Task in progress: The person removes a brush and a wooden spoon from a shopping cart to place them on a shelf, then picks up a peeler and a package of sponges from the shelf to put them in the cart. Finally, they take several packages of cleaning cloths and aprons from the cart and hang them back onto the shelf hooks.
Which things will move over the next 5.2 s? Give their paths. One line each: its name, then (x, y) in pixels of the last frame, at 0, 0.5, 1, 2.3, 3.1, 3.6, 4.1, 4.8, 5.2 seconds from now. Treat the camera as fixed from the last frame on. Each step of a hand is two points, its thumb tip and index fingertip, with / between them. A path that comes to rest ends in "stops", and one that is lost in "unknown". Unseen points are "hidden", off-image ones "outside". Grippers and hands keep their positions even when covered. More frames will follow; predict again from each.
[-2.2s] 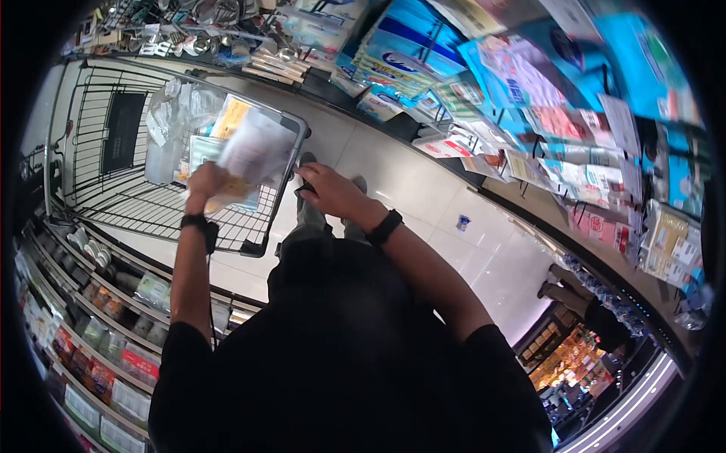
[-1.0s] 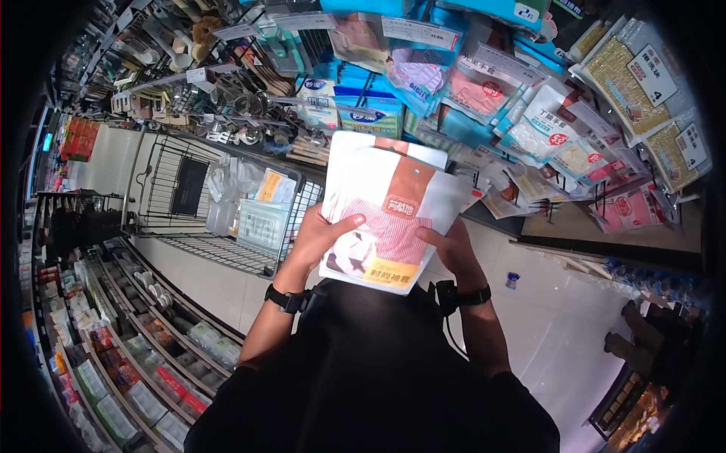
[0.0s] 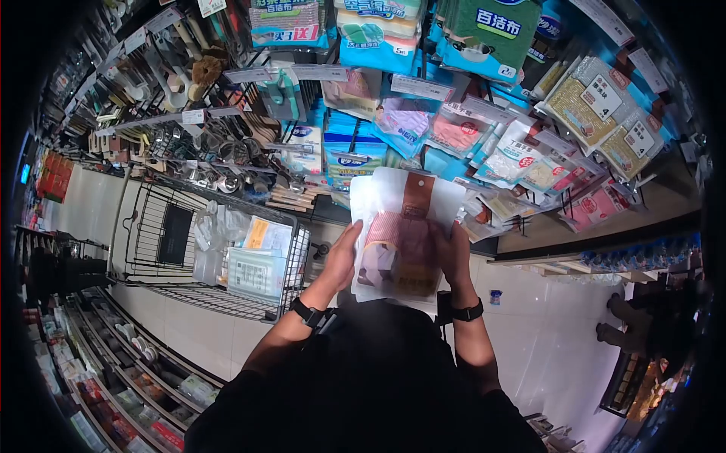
wire shopping cart: (210, 247) (210, 247) (210, 247) (210, 247) (210, 247) (210, 247) (211, 248) (232, 260) (254, 279)
pink striped sleeve covers pack: (406, 238) (412, 240) (374, 191) (330, 127) (339, 123) (348, 95) (343, 100) stops
left hand: (362, 226)/(372, 217) (390, 229)/(393, 212) (352, 144)/(354, 142) (305, 86)/(307, 88) (315, 70)/(317, 74) (323, 72)/(314, 60) (296, 250)/(280, 240) (327, 295)/(304, 283) (356, 330)/(346, 314)
right hand: (432, 225)/(434, 220) (450, 212)/(449, 202) (402, 153)/(402, 144) (358, 91)/(360, 88) (375, 96)/(382, 85) (375, 109)/(377, 103) (388, 186)/(384, 181) (467, 325)/(465, 321) (414, 326)/(410, 323)

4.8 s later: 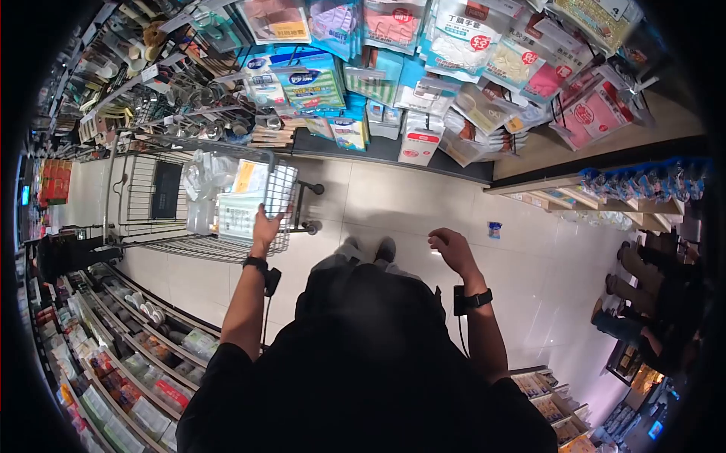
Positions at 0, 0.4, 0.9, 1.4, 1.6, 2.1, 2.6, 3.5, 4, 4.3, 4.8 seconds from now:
wire shopping cart: (206, 198) (222, 206) (252, 217) (252, 217) (251, 213) (245, 217) (259, 220) (250, 222) stops
blue and green cleaning cloth pack: (238, 216) (238, 216) (238, 216) (238, 216) (238, 216) (335, 246) (338, 251) (292, 207) (412, 210) (440, 232) (523, 248)
blue and green cleaning cloth pack: hidden hidden hidden hidden hidden hidden hidden hidden hidden (475, 259) (415, 214)
left hand: (283, 214)/(263, 205) (300, 243)/(296, 230) (279, 293)/(275, 282) (277, 290)/(286, 286) (265, 274)/(272, 270) (273, 242)/(276, 229) (305, 244)/(309, 227) (284, 250)/(276, 240) (439, 310)/(443, 277) (456, 275)/(450, 258) (396, 231)/(398, 221)
right hand: (431, 239)/(431, 235) (366, 238)/(365, 236) (361, 241)/(371, 236) (382, 263)/(392, 241) (379, 266)/(391, 243) (372, 260)/(387, 246) (365, 261)/(382, 246) (358, 268)/(363, 264) (459, 267)/(458, 243) (502, 284)/(499, 259) (558, 283)/(550, 263)

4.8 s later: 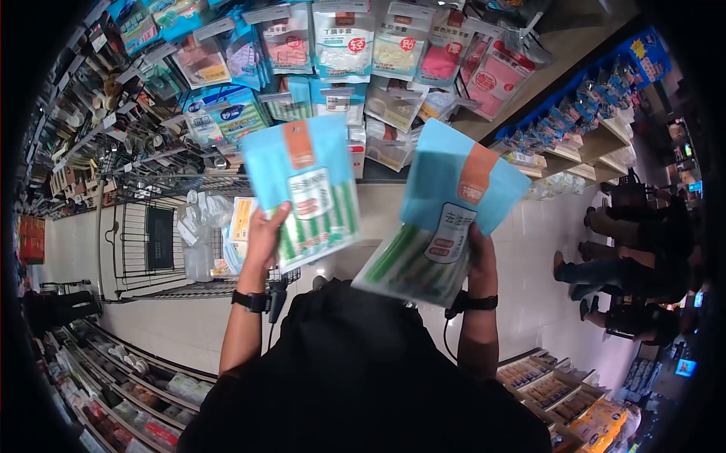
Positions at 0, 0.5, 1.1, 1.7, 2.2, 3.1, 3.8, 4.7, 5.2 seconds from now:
wire shopping cart: (193, 240) (193, 240) (193, 240) (193, 240) (193, 240) (190, 233) (171, 234) (156, 235) (156, 235)
blue and green cleaning cloth pack: (448, 217) (374, 239) (359, 267) (344, 273) (353, 272) (389, 258) (398, 263) (368, 272) (367, 273)
blue and green cleaning cloth pack: (304, 190) (362, 230) hidden hidden hidden hidden hidden hidden hidden
left hand: (289, 206)/(293, 200) (334, 215)/(343, 201) (332, 250)/(333, 227) (310, 241)/(321, 234) (321, 241)/(327, 235) (280, 273)/(274, 277) (233, 269)/(222, 266) (347, 244)/(347, 245) (345, 243)/(347, 245)
right hand: (467, 222)/(457, 209) (402, 244)/(411, 225) (417, 225)/(412, 219) (400, 235)/(394, 237) (402, 233)/(399, 237) (424, 235)/(421, 238) (440, 237)/(434, 238) (415, 236)/(409, 239) (413, 235)/(408, 238)

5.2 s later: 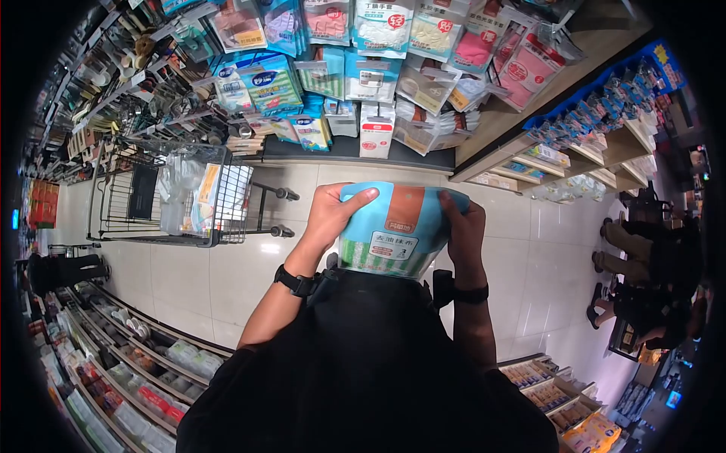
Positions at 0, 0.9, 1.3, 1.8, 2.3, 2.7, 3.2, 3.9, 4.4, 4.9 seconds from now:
blue and green cleaning cloth pack: (394, 229) (374, 189) (297, 119) (302, 113) (319, 93) (314, 87) (318, 82) (317, 77) stops
left hand: (375, 193)/(375, 198) (346, 147)/(350, 151) (267, 91)/(273, 94) (280, 88)/(283, 92) (302, 71)/(303, 78) (293, 66)/(295, 71) (296, 63)/(298, 66) (281, 91)/(280, 83) (227, 167)/(215, 153) (237, 181)/(225, 185)
right hand: (444, 195)/(437, 200) (410, 145)/(406, 152) (310, 75)/(311, 82) (313, 82)/(315, 87) (332, 67)/(333, 71) (328, 61)/(329, 66) (330, 56)/(331, 61) (333, 53)/(333, 62) (338, 93)/(344, 96) (374, 131)/(373, 138)

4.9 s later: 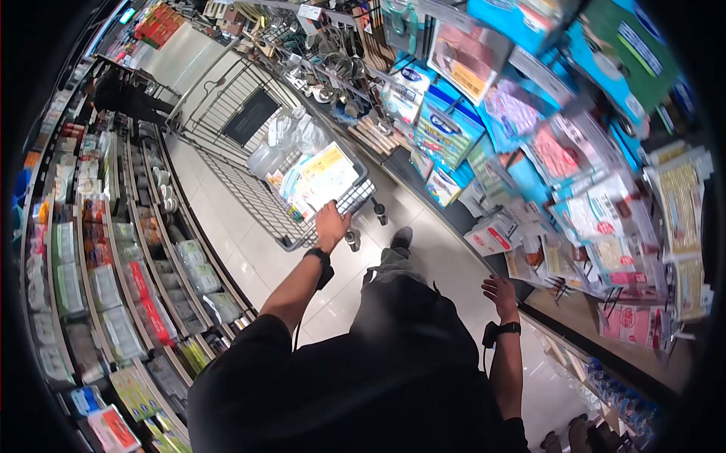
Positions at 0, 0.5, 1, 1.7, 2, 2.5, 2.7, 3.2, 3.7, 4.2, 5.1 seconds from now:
wire shopping cart: (278, 153) (296, 188) (311, 226) (307, 254) (312, 252) (317, 250) (322, 246) (331, 243) stops
white, blue and yellow apron pack: (327, 176) (327, 176) (327, 176) (327, 176) (378, 272) (382, 273) (347, 265) (525, 328) (557, 351) (561, 350) (561, 343)
left hand: (348, 215)/(334, 206) (366, 279)/(365, 272) (401, 315)/(400, 307) (404, 308)/(403, 311) (366, 273)/(357, 280) (371, 268)/(367, 263) (348, 286)/(343, 280) (539, 372)/(545, 374) (599, 363)/(603, 345) (600, 365)/(605, 351) (588, 356)/(586, 347)
right hand: (497, 277)/(491, 277) (505, 349)/(499, 348) (496, 342)/(491, 341) (415, 281)/(423, 281) (419, 279)/(427, 281) (424, 281)/(432, 283) (437, 282)/(441, 283) (587, 328)/(570, 313) (593, 382)/(599, 366) (609, 374)/(609, 367) (595, 364)/(592, 358)

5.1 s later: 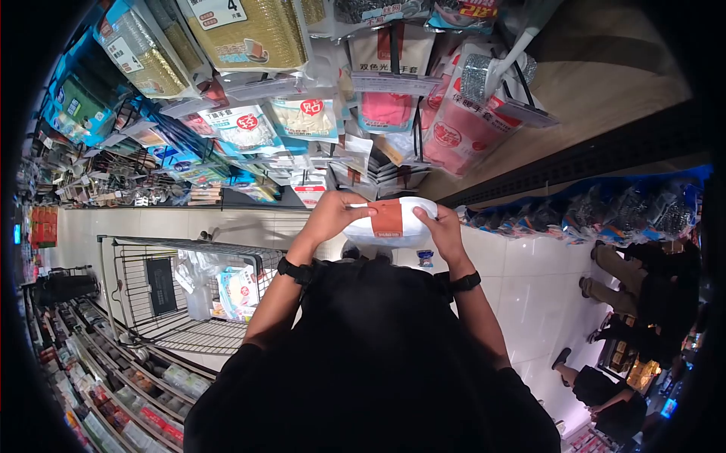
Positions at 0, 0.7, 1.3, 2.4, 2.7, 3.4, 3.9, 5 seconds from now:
white, blue and yellow apron pack: (388, 223) (383, 224) (358, 271) (403, 424) (320, 414) (344, 407) (398, 336) (405, 277)
left hand: (374, 214)/(369, 209) (358, 227)/(360, 212) (339, 265)/(341, 262) (283, 392)/(293, 380) (283, 405)/(307, 393) (324, 395)/(327, 381) (385, 311)/(378, 289) (395, 258)/(393, 252)
right hand: (415, 211)/(412, 209) (418, 200)/(412, 201) (381, 265)/(377, 256) (428, 411)/(430, 397) (342, 405)/(344, 395) (384, 382)/(381, 369) (420, 300)/(416, 291) (422, 258)/(422, 249)

